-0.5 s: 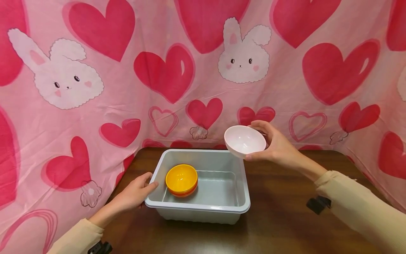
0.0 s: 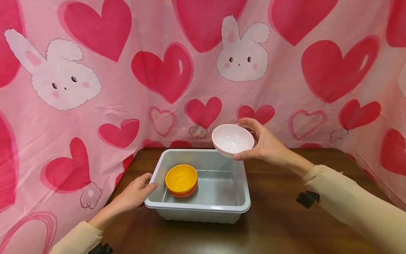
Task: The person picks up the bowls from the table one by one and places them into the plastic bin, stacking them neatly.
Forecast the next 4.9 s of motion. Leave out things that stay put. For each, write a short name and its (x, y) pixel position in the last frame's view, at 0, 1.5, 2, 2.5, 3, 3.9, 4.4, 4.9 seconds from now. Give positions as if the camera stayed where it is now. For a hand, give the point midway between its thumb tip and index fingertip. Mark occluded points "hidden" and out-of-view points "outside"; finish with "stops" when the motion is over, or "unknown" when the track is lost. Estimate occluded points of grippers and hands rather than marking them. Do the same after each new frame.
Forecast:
pale pink bowl: (233, 140) (209, 134) (201, 136) (190, 141) (183, 147) (177, 155) (177, 161) (177, 163)
right hand: (236, 139) (211, 130) (203, 133) (192, 139) (185, 145) (179, 152) (179, 159) (179, 162)

